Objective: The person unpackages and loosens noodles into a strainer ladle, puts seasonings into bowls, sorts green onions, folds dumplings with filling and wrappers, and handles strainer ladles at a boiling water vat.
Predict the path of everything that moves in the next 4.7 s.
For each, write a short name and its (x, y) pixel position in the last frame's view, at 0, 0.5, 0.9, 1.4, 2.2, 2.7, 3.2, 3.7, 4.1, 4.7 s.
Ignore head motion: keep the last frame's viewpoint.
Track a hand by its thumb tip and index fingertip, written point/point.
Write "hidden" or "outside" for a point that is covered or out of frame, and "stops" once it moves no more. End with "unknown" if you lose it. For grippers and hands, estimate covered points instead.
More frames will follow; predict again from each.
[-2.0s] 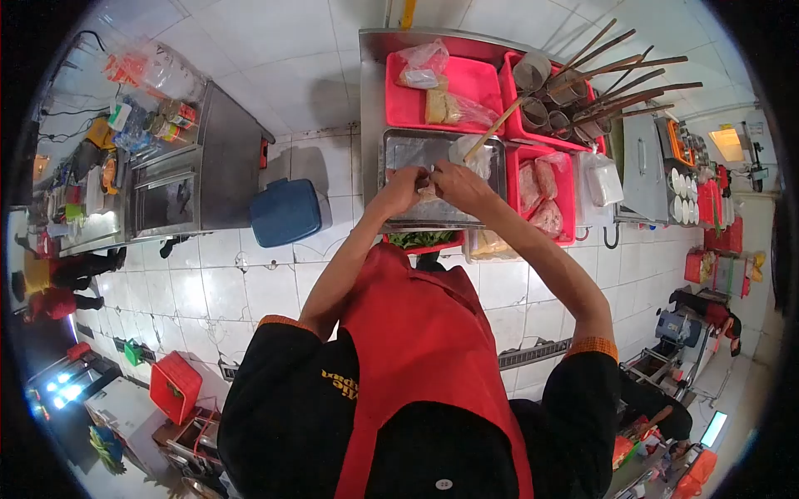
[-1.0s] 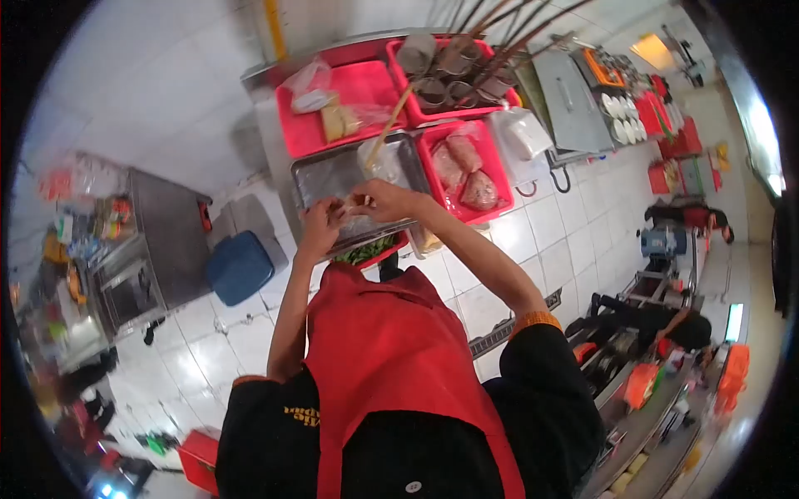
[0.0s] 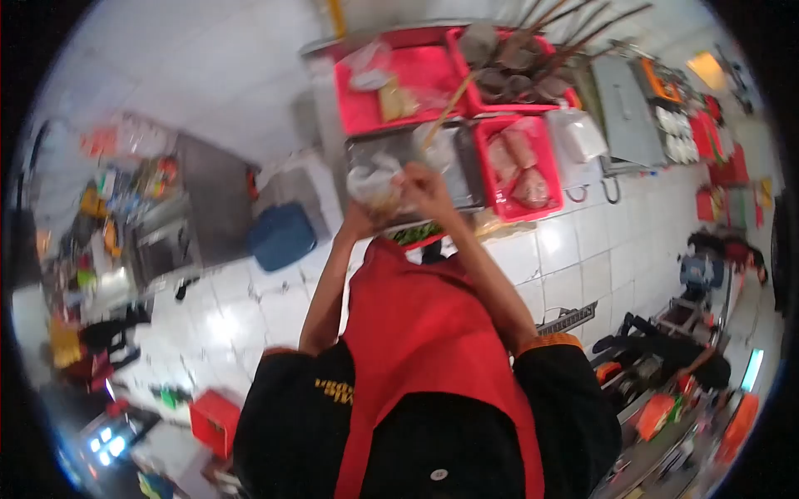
clear labelled bag of noodles: (376, 191) (389, 210) (383, 215) (354, 174) (390, 42) (411, 65) stops
clump of yellow noodles: hidden hidden hidden hidden (375, 168) (375, 168) (370, 170) (394, 190) stops
left hand: (393, 217)/(390, 189) (384, 205)/(380, 202) (373, 186)/(376, 187) (352, 132)/(362, 142) (394, 47)/(371, 34) (388, 69)/(375, 55) (361, 183)/(363, 165) (383, 194)/(381, 177) stops
right hand: (399, 182)/(398, 184) (400, 197)/(403, 204) (408, 191)/(407, 206) (425, 213)/(423, 221) (416, 241)/(415, 243) (417, 229)/(418, 229) (379, 171)/(372, 156) (406, 189)/(407, 181) stops

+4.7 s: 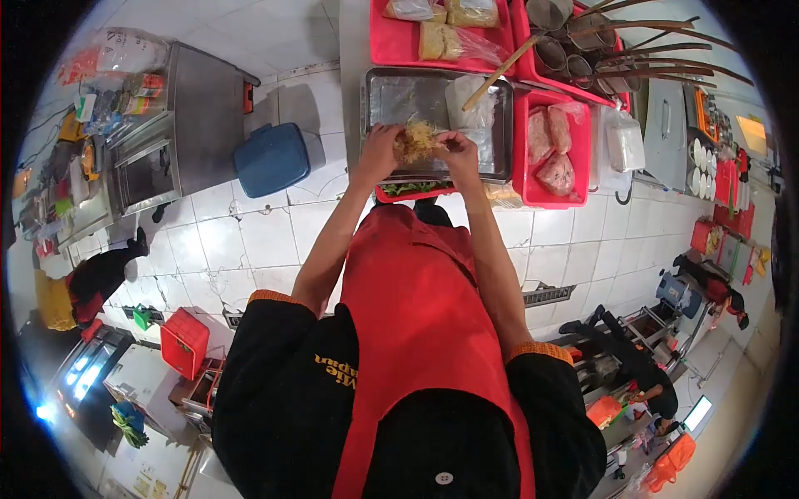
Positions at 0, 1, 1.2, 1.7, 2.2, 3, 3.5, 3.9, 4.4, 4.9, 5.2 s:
left hand: (398, 146)/(402, 128) (400, 153)/(403, 132) (395, 150)/(403, 130) (394, 144)/(397, 121) (392, 146)/(398, 113) (406, 151)/(408, 115) (395, 149)/(396, 127) (410, 152)/(409, 135) (390, 150)/(403, 116) (397, 160)/(414, 106) (403, 158)/(424, 118)
right hand: (433, 148)/(438, 138) (425, 149)/(428, 137) (429, 149)/(432, 133) (430, 151)/(427, 141) (427, 148)/(432, 135) (427, 146)/(431, 137) (428, 149)/(430, 137) (428, 149)/(430, 140) (423, 159)/(432, 125) (422, 145)/(426, 110) (420, 144)/(425, 118)

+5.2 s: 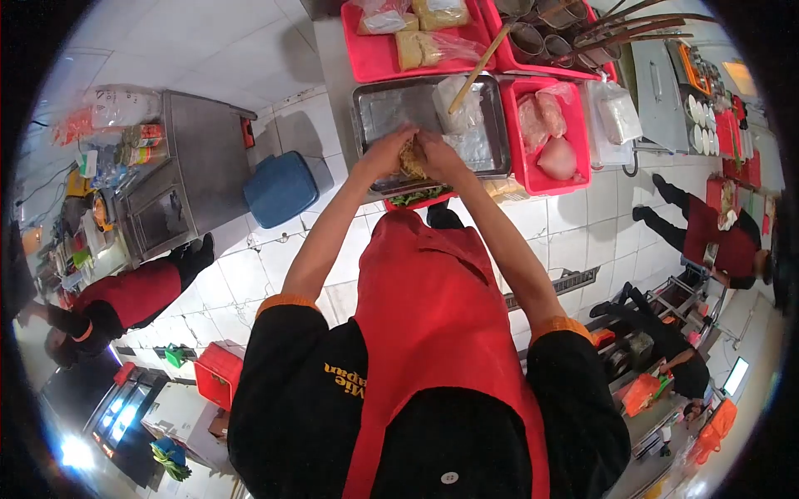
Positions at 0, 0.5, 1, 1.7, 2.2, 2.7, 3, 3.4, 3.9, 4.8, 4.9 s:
clump of yellow noodles: (411, 157) (413, 160) (409, 148) (434, 152) (525, 172) (562, 163) (611, 134) (613, 136) (644, 91) (608, 46) (613, 47)
wooden-handled strainer ladle: hidden hidden hidden hidden hidden (592, 48) (592, 48) (592, 48) (592, 48) (610, 53) (619, 55)
left hand: (402, 169)/(416, 127) (394, 162)/(411, 137) (399, 152)/(405, 141) (388, 165)/(393, 147) (416, 158)/(421, 139) (425, 156)/(431, 143) (422, 149)/(427, 144) (473, 151)/(471, 148) (657, 72)/(658, 68) (659, 24)/(656, 23) (665, 30)/(664, 31)
right hand: (416, 153)/(417, 126) (425, 174)/(428, 145) (403, 171)/(417, 138) (436, 159)/(443, 146) (520, 171)/(519, 157) (561, 164)/(558, 147) (606, 140)/(605, 122) (613, 141)/(608, 124) (641, 92)/(637, 79) (616, 32)/(611, 27) (621, 37)/(617, 31)

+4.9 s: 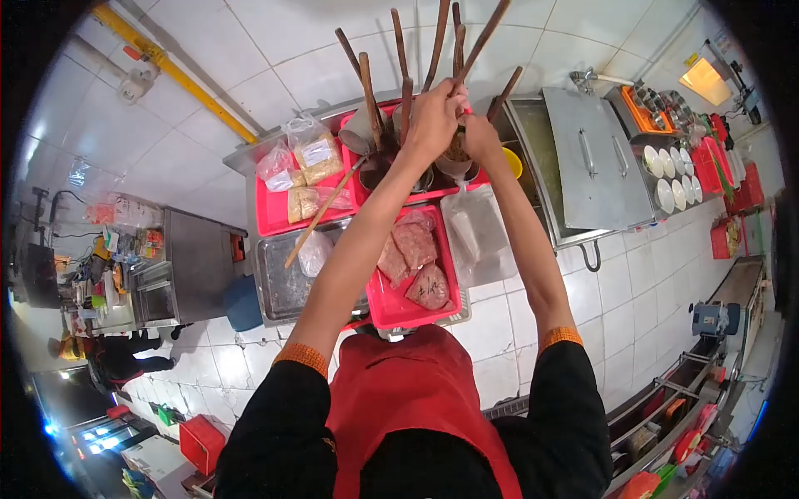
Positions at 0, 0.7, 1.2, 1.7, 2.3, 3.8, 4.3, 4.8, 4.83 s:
clump of yellow noodles: (458, 147) (431, 268) (465, 373) (531, 311) (614, 202) (603, 156) (607, 174) stops
wooden-handled strainer ladle: (456, 156) (439, 250) (471, 321) (475, 287) (579, 228) (574, 158) (578, 179) stops
thin metal stirring utensil: hidden hidden hidden hidden (449, 169) (630, 184) (596, 184) (588, 189) (589, 187)
left hand: (457, 96)/(460, 96) (451, 157)/(449, 151) (491, 302)/(492, 295) (525, 271)/(510, 250) (619, 224)/(601, 222) (593, 153)/(595, 154) (607, 214)/(611, 215) (594, 196)/(601, 195) (594, 194)/(602, 193)
right hand: (465, 129)/(460, 124) (441, 208)/(437, 193) (489, 276)/(480, 268) (560, 163)/(559, 157) (476, 179)/(463, 169) (639, 180)/(630, 184) (605, 177)/(597, 179) (588, 172)/(583, 186) (590, 171)/(584, 185)

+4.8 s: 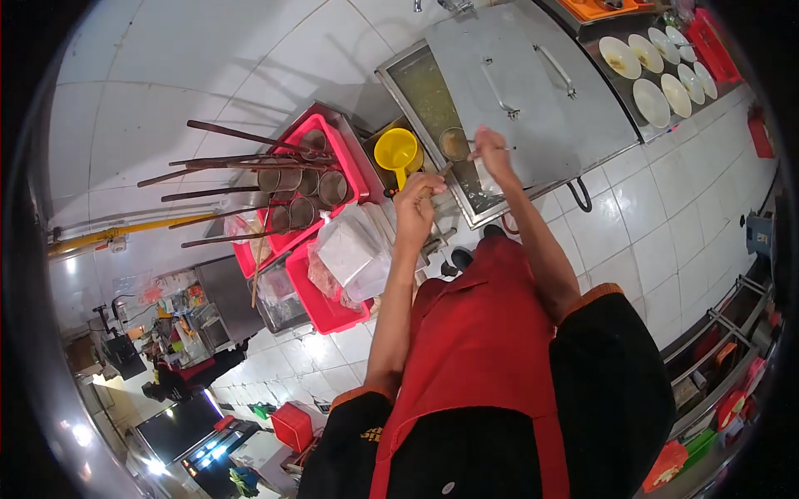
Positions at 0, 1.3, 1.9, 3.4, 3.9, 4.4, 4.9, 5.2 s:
clump of yellow noodles: (454, 145) (446, 152) (444, 149) (435, 161) (432, 168) stops
thin metal stirring utensil: (482, 150) (450, 123) (461, 121) (460, 132) (450, 140) (454, 133) (459, 139) (462, 140)
left hand: (430, 192)/(440, 187) (443, 213)/(454, 202) (438, 211)/(449, 200) (443, 215)/(447, 211) (442, 218)/(448, 214) (432, 216)/(437, 209) stops
right hand: (475, 129)/(475, 149) (441, 107)/(445, 116) (450, 105)/(453, 122) (445, 121)/(454, 135) (440, 130)/(450, 139) (432, 121)/(444, 134) (451, 125)/(458, 142) (451, 121)/(458, 138)

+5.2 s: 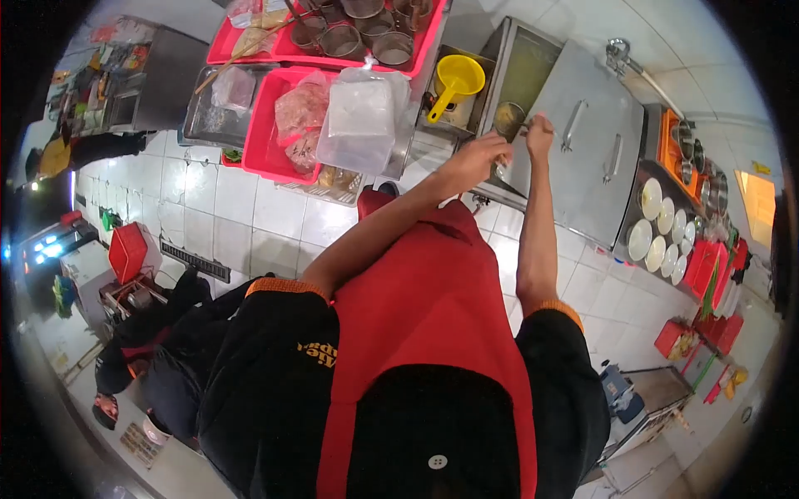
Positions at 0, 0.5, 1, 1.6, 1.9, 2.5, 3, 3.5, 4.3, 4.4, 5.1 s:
thin metal stirring utensil: (532, 127) (548, 145) (496, 148) (422, 114) hidden hidden hidden hidden hidden hidden hidden
left hand: (492, 162)/(504, 161) (559, 67)/(566, 49) (416, 186)/(419, 181) (376, 178)/(378, 172) (398, 187)/(403, 180) (524, 328)/(532, 321) (538, 365)/(544, 358) (587, 275)/(592, 265) (604, 243)/(608, 235) (609, 246)/(611, 238) (618, 250)/(615, 247)
right hand: (540, 110)/(530, 123) (565, 138)/(554, 157) (506, 147)/(497, 167) (420, 119)/(432, 89) (455, 173)/(457, 154) (444, 350)/(440, 351) (484, 352)/(479, 349) (504, 364)/(498, 362) (552, 352)/(548, 351) (559, 348)/(555, 347) (602, 312)/(599, 309)

